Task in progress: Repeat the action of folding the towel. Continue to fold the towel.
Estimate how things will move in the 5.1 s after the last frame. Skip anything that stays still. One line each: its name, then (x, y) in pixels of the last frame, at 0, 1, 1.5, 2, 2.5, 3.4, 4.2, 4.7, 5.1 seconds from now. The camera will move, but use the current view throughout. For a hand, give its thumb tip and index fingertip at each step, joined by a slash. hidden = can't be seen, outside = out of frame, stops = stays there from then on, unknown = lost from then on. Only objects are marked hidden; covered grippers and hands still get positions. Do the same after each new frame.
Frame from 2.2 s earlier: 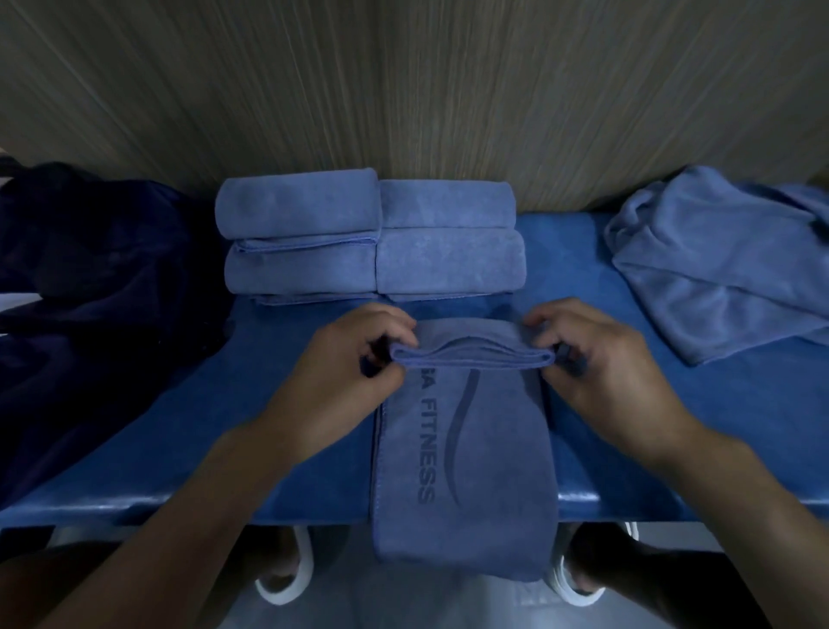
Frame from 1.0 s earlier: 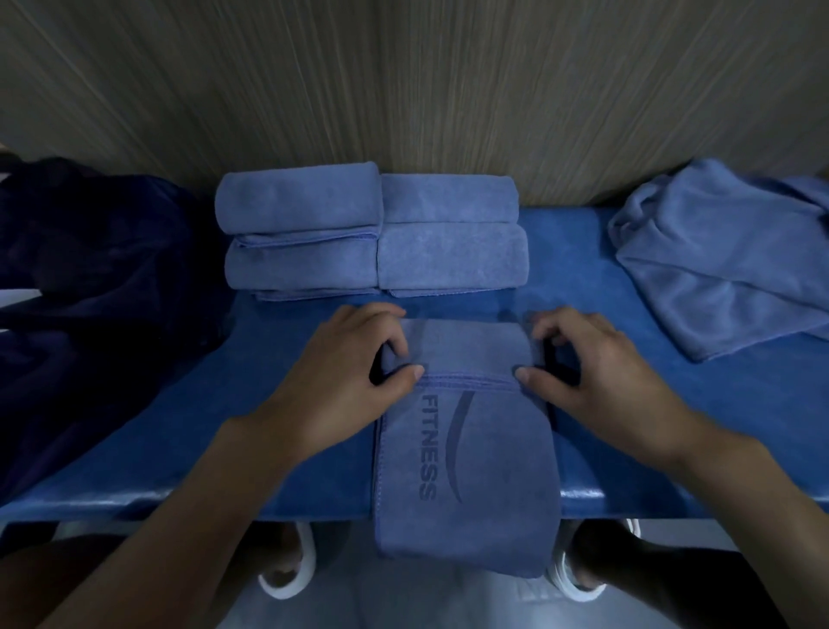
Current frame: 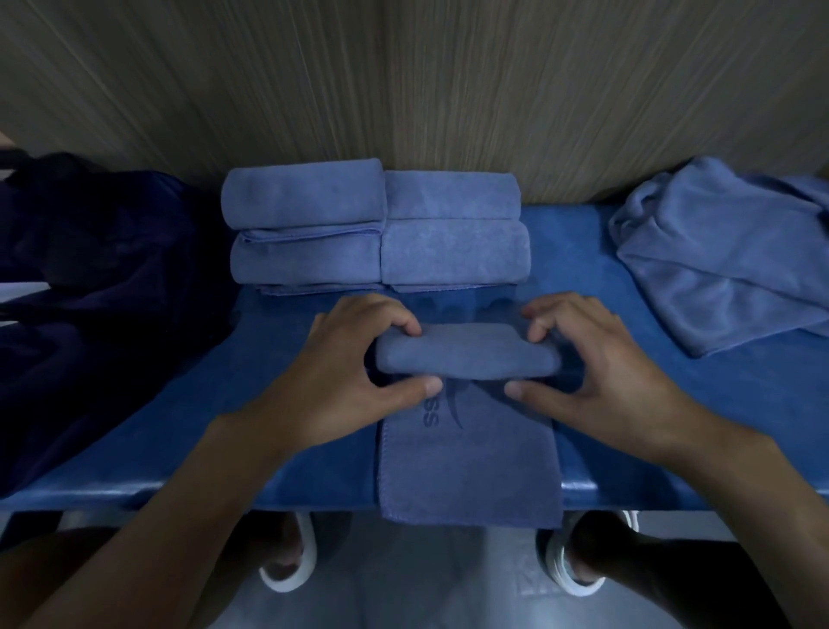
blue towel with FITNESS print: (469, 409) (468, 369) (470, 403) (477, 408) (483, 187) (454, 191) (460, 189) stops
plain blue towel: (728, 262) (728, 262) (728, 262) (728, 262) (728, 262) (728, 262) (688, 271) (707, 264) (649, 262)
left hand: (437, 378)/(419, 339) (416, 368)/(413, 335) (438, 423)/(430, 368) (447, 448)/(426, 359) (439, 208)/(413, 140) (413, 193)/(396, 156) (680, 222)/(651, 212) (711, 163)/(716, 165) (696, 85)/(713, 94)
right hand: (512, 383)/(530, 348) (510, 378)/(512, 325) (521, 403)/(516, 346) (510, 441)/(541, 376) (530, 180)/(542, 189) (476, 211)/(498, 157) (813, 231)/(815, 211) outside (805, 194)/(796, 156)

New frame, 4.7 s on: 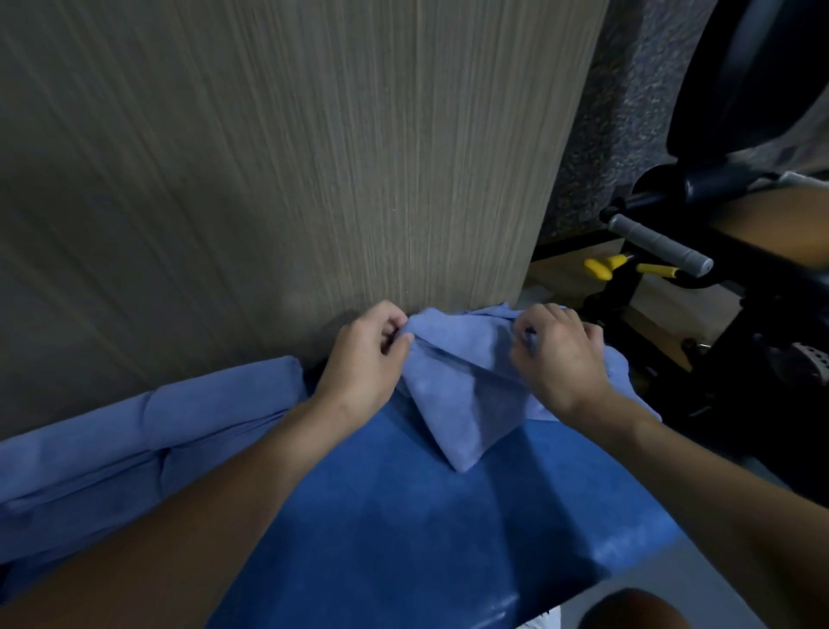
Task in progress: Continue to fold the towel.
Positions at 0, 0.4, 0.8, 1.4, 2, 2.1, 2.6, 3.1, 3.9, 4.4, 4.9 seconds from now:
plain blue towel: (477, 379) (385, 422) (331, 544) (325, 533) (136, 486) (169, 502) (318, 552) (305, 560) (60, 589) (156, 603) (111, 622)
left hand: (404, 333)/(403, 337) (287, 342)/(308, 339) (198, 607)/(225, 579) (141, 613)/outside outside outside (150, 590)/outside (137, 551)/(104, 604) outside outside outside
right hand: (521, 338)/(523, 341) (441, 355)/(436, 327) (319, 502)/(306, 498) (263, 490)/(266, 487) (238, 243)/(228, 227) (292, 263)/(278, 257) (439, 485)/(429, 455) (455, 481)/(450, 505) (363, 325)/(344, 324) (374, 434)/(364, 340) (384, 373)/(403, 394)

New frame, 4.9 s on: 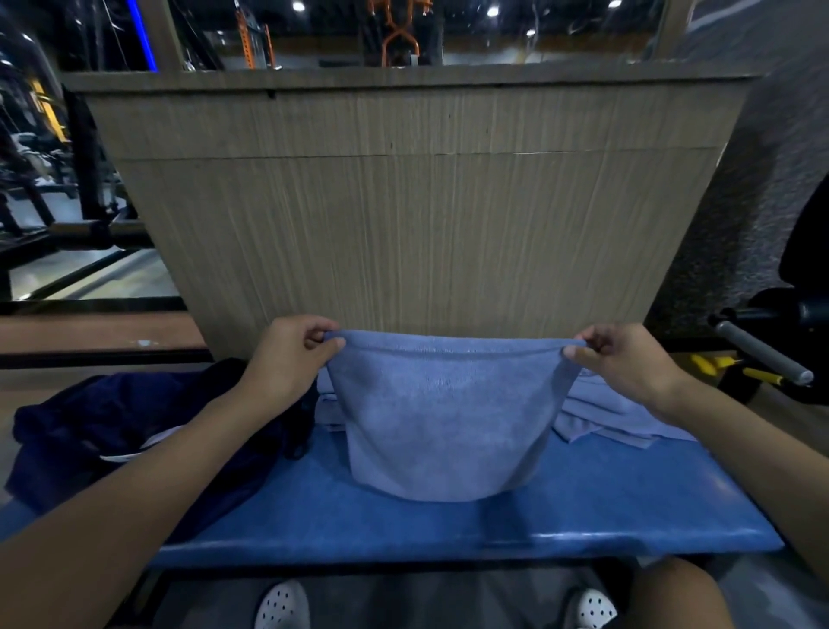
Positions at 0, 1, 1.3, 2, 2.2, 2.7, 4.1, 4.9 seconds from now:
plain blue towel: (448, 412) (449, 465) (449, 406) (439, 489) (439, 510) (441, 505) (446, 505) (446, 497)
left hand: (338, 341)/(342, 330) (326, 361)/(327, 367) (326, 321)/(327, 326) (335, 500)/(335, 518) (350, 484)/(343, 509) (374, 489)/(378, 484) (377, 460)/(379, 459) (376, 446)/(380, 440)
right hand: (565, 348)/(571, 357) (572, 368)/(584, 373) (570, 329)/(577, 335) (550, 524)/(559, 528) (541, 514)/(548, 527) (511, 492)/(517, 501) (507, 462)/(515, 459) (514, 454)/(523, 452)

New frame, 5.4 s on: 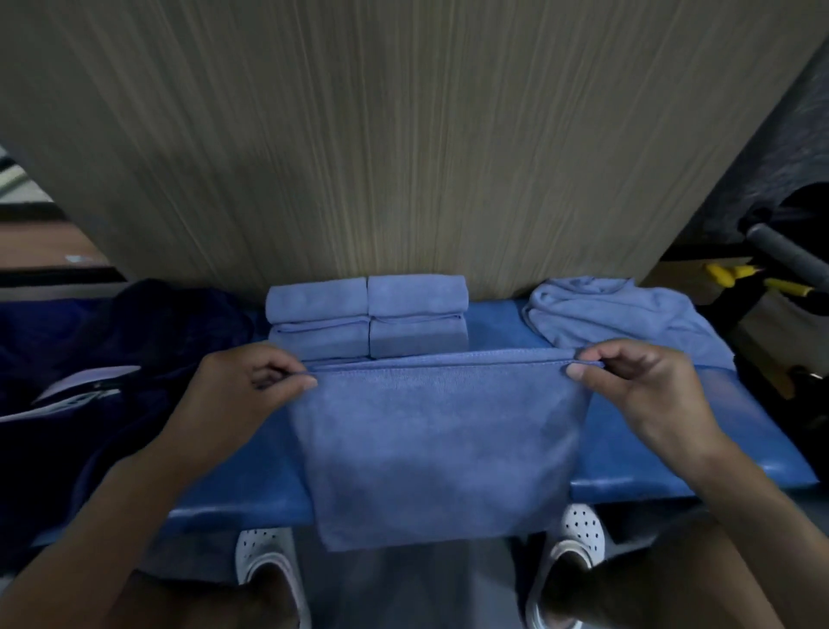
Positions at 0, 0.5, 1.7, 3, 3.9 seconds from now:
plain blue towel: (440, 447) (489, 438) (500, 409) (485, 393) (463, 479)
left hand: (312, 385)/(308, 383) (294, 328)/(286, 330) (262, 269)/(266, 279) (233, 248)/(247, 262) (263, 327)/(269, 335)
right hand: (562, 372)/(575, 372) (679, 325)/(718, 340) (759, 260)/(768, 276) (772, 238)/(761, 247) (671, 319)/(674, 332)

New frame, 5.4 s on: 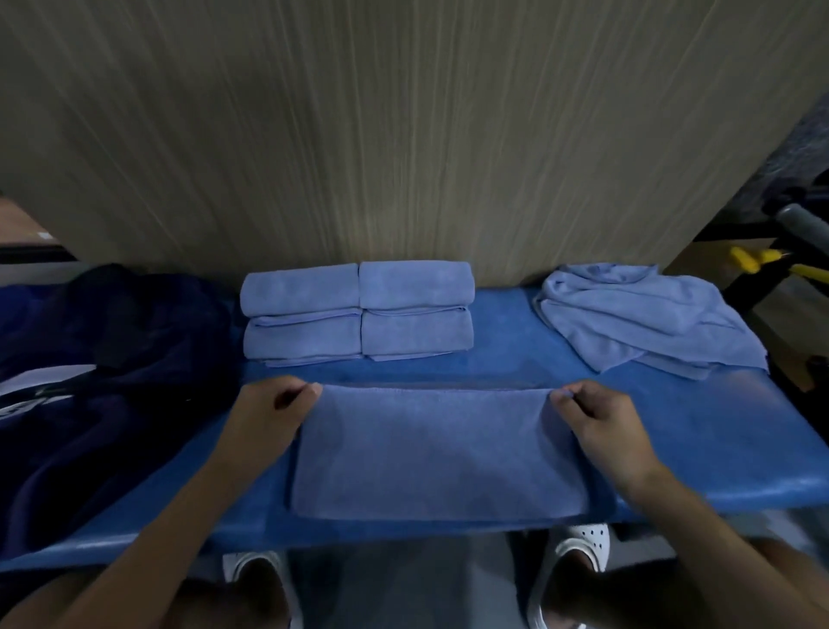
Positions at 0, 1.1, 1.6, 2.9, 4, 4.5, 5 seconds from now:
plain blue towel: (438, 453) (437, 443) (437, 443) (437, 443) (408, 475) (398, 464) (398, 457)
left hand: (311, 385)/(300, 415) (335, 371)/(331, 364) (392, 447)/(387, 389) (376, 438)/(373, 385) (392, 473)/(378, 443) (359, 397)/(343, 400) (353, 393)/(354, 392)
right hand: (554, 394)/(557, 411) (540, 377)/(551, 366) (487, 439)/(491, 402) (501, 438)/(507, 401) (449, 448)/(454, 422) (429, 407)/(457, 403) (437, 396)/(448, 372)

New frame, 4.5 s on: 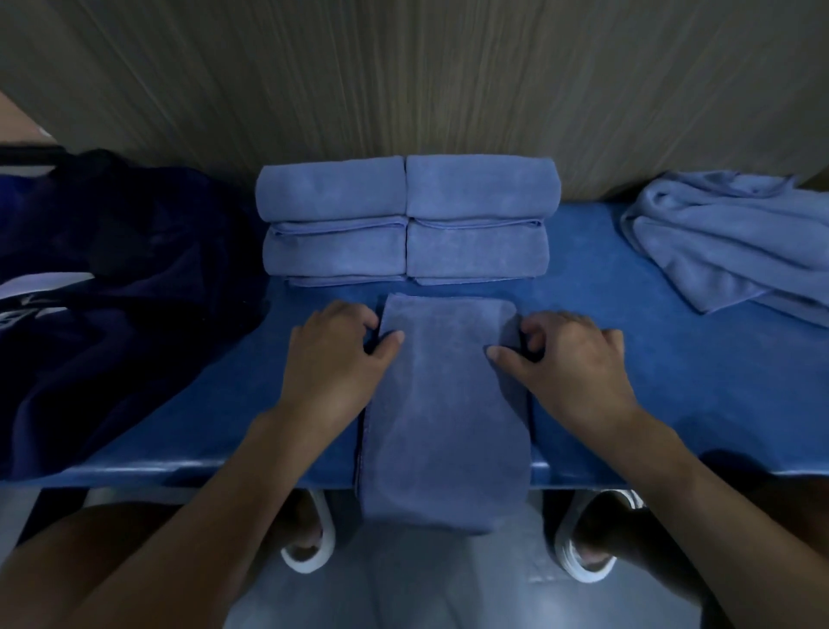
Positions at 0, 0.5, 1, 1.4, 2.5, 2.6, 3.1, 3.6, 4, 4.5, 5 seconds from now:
plain blue towel: (447, 409) (447, 401) (448, 403) (446, 422) (446, 429) (446, 430) (448, 426) (455, 412) (453, 421) (455, 389) (463, 405)
left hand: (402, 329)/(382, 331) (395, 324)/(397, 323) (393, 311)/(395, 301) (390, 348)/(399, 338) (410, 362)/(388, 370) (413, 367)/(391, 364) (414, 371)/(402, 329) (422, 378)/(411, 337) (420, 380)/(416, 338) (424, 366)/(399, 334) (435, 400)/(396, 403)
right hand: (487, 345)/(521, 343) (500, 333)/(514, 304) (517, 314)/(529, 304) (509, 351)/(507, 346) (499, 363)/(513, 375) (497, 370)/(515, 365) (491, 390)/(510, 348) (496, 376)/(503, 339) (504, 387)/(506, 353) (493, 371)/(498, 319) (498, 395)/(526, 400)

